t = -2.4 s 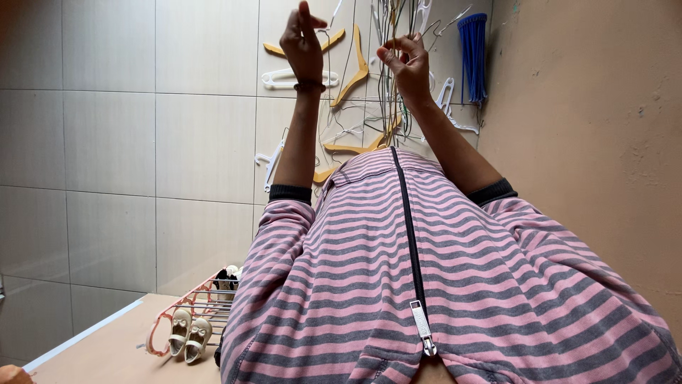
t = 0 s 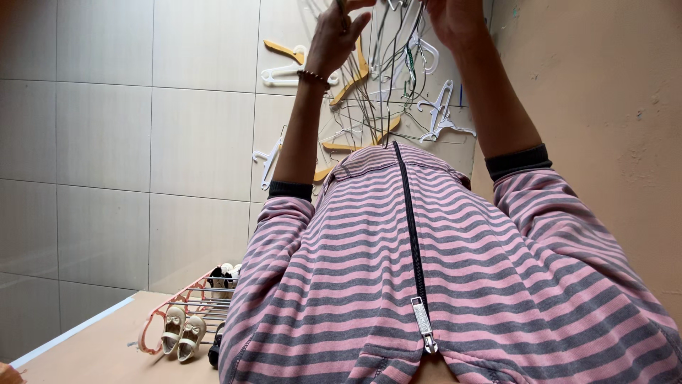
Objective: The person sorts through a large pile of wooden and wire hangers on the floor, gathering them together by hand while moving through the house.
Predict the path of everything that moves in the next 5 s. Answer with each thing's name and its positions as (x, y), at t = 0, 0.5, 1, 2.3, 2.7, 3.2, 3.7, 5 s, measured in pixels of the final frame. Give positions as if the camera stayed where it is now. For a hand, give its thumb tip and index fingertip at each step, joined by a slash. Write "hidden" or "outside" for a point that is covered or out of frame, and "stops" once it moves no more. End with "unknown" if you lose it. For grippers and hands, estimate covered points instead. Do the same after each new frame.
bunch of wire hangers: (371, 64) (366, 64) (364, 68) (315, 96) (346, 83) (340, 90) (276, 81) (299, 26)
white plastic hanger: hidden hidden (411, 60) (449, 75) (434, 66) (396, 64) (458, 52) (442, 75)
left hand: (366, 14)/outside outside outside (330, 32)/(340, 30) (344, 47)/(354, 44) (325, 38)/(334, 25) outside/(264, 17) outside

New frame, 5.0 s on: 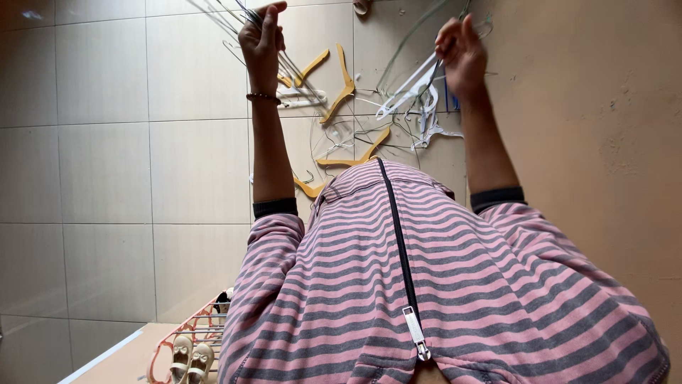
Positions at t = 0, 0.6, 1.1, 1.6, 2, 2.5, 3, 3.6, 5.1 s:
bunch of wire hangers: (275, 53) (291, 95) (323, 91) (331, 83) (298, 67) (296, 110) (300, 111) (265, 100) (279, 113)
white plastic hanger: (416, 85) hidden hidden (383, 64) (411, 53) (427, 68) (371, 98) (426, 60) (443, 67)
left hand: (270, 14)/(282, 10) (310, 30)/(303, 5) (373, 88)/(349, 36) (350, 63)/(353, 53) (307, 53)/(313, 46) (300, 90)/(296, 102) (292, 89)/(294, 79) (247, 42)/(250, 35) (268, 51)/(275, 50)

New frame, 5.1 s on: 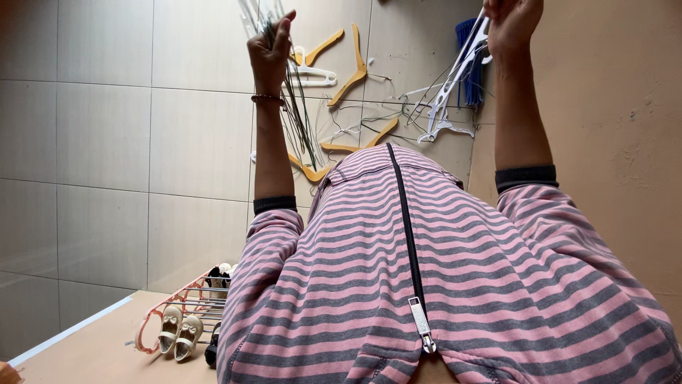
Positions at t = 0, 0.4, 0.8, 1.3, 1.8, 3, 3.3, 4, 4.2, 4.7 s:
bunch of wire hangers: (290, 91) (315, 89) (347, 94) (352, 97) (350, 82) (313, 90) (312, 88) (309, 83) (300, 82) (301, 74)
white plastic hanger: (464, 59) (411, 52) (363, 56) (368, 84) (367, 83) (376, 62) (395, 57) (429, 50) (467, 54) (470, 87)
left hand: (285, 24)/(292, 24) (336, 38)/(336, 20) (386, 58)/(380, 48) (377, 52)/(379, 51) (358, 30)/(364, 27) (258, 18)/(274, 9) (244, 15)/(265, 8) (229, 9)/(251, 17) (210, 16)/(233, 21) (199, 8)/(224, 13)
right hand: outside/(507, 6) outside outside (382, 11)/outside (423, 16)/(408, 14) (374, 61)/(374, 59) (390, 42)/(391, 40) (437, 7)/(435, 5) (461, 33)/(463, 28) (483, 34)/(472, 27)

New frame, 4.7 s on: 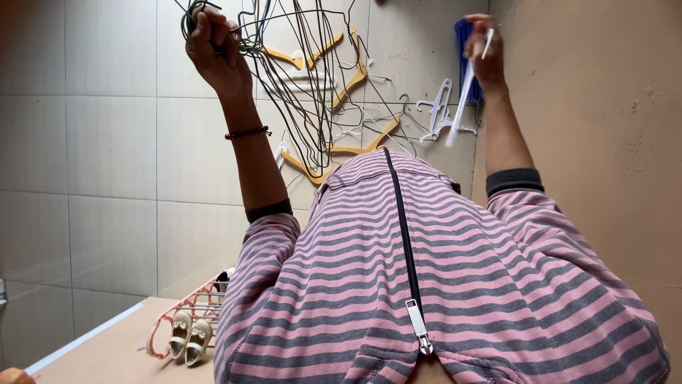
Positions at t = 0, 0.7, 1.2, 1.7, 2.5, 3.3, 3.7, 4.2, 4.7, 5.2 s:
bunch of wire hangers: (296, 80) (308, 85) (311, 83) (309, 85) (289, 81) (300, 82) (309, 88) (318, 86) (315, 88) (278, 88)
white plastic hanger: (467, 85) (419, 78) (424, 57) (428, 60) (472, 85) (450, 100) (438, 70) (417, 94) (431, 80) (498, 74)
gray wire hanger: hidden hidden hidden hidden (410, 27) (416, 26) (419, 44) (392, 30) (389, 28) (450, 7)
left hand: (195, 21)/(219, 25) (195, 33)/(214, 34) (202, 32)/(217, 34) (198, 42)/(209, 46) (171, 56)/(184, 63) (265, 35)/(279, 45) (261, 34)/(273, 47) (268, 33)/(288, 38) (291, 33)/(299, 16) (278, 33)/(287, 30)
right hand: (477, 33)/(466, 26) (383, 48)/(371, 47) (399, 45)/(385, 41) (405, 55)/(390, 50) (450, 50)/(438, 50) (435, 42)/(429, 30) (434, 10)/(429, 24) (387, 34)/(384, 50) (442, 5)/(433, 10) outside/(467, 10)

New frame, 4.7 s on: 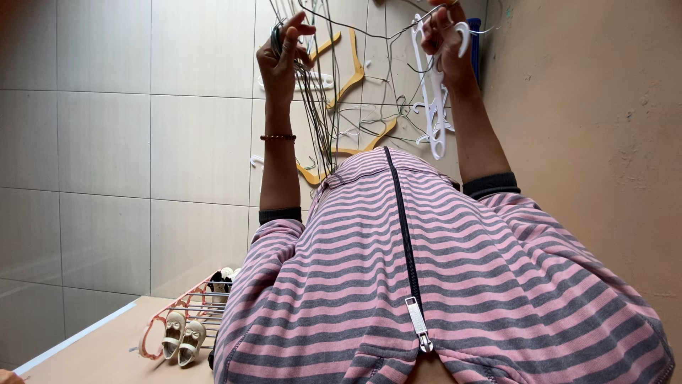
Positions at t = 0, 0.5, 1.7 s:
bunch of wire hangers: (313, 91) (276, 89) (350, 119)
white plastic hanger: (430, 85) (497, 82) (430, 76)
gray wire hanger: (389, 32) (451, 13) (441, 20)
left hand: (290, 35)/(299, 17) (277, 34)/(286, 31) (374, 73)/(387, 69)
right hand: (443, 11)/(433, 16) (480, 4)/(468, 17) (382, 40)/(386, 43)

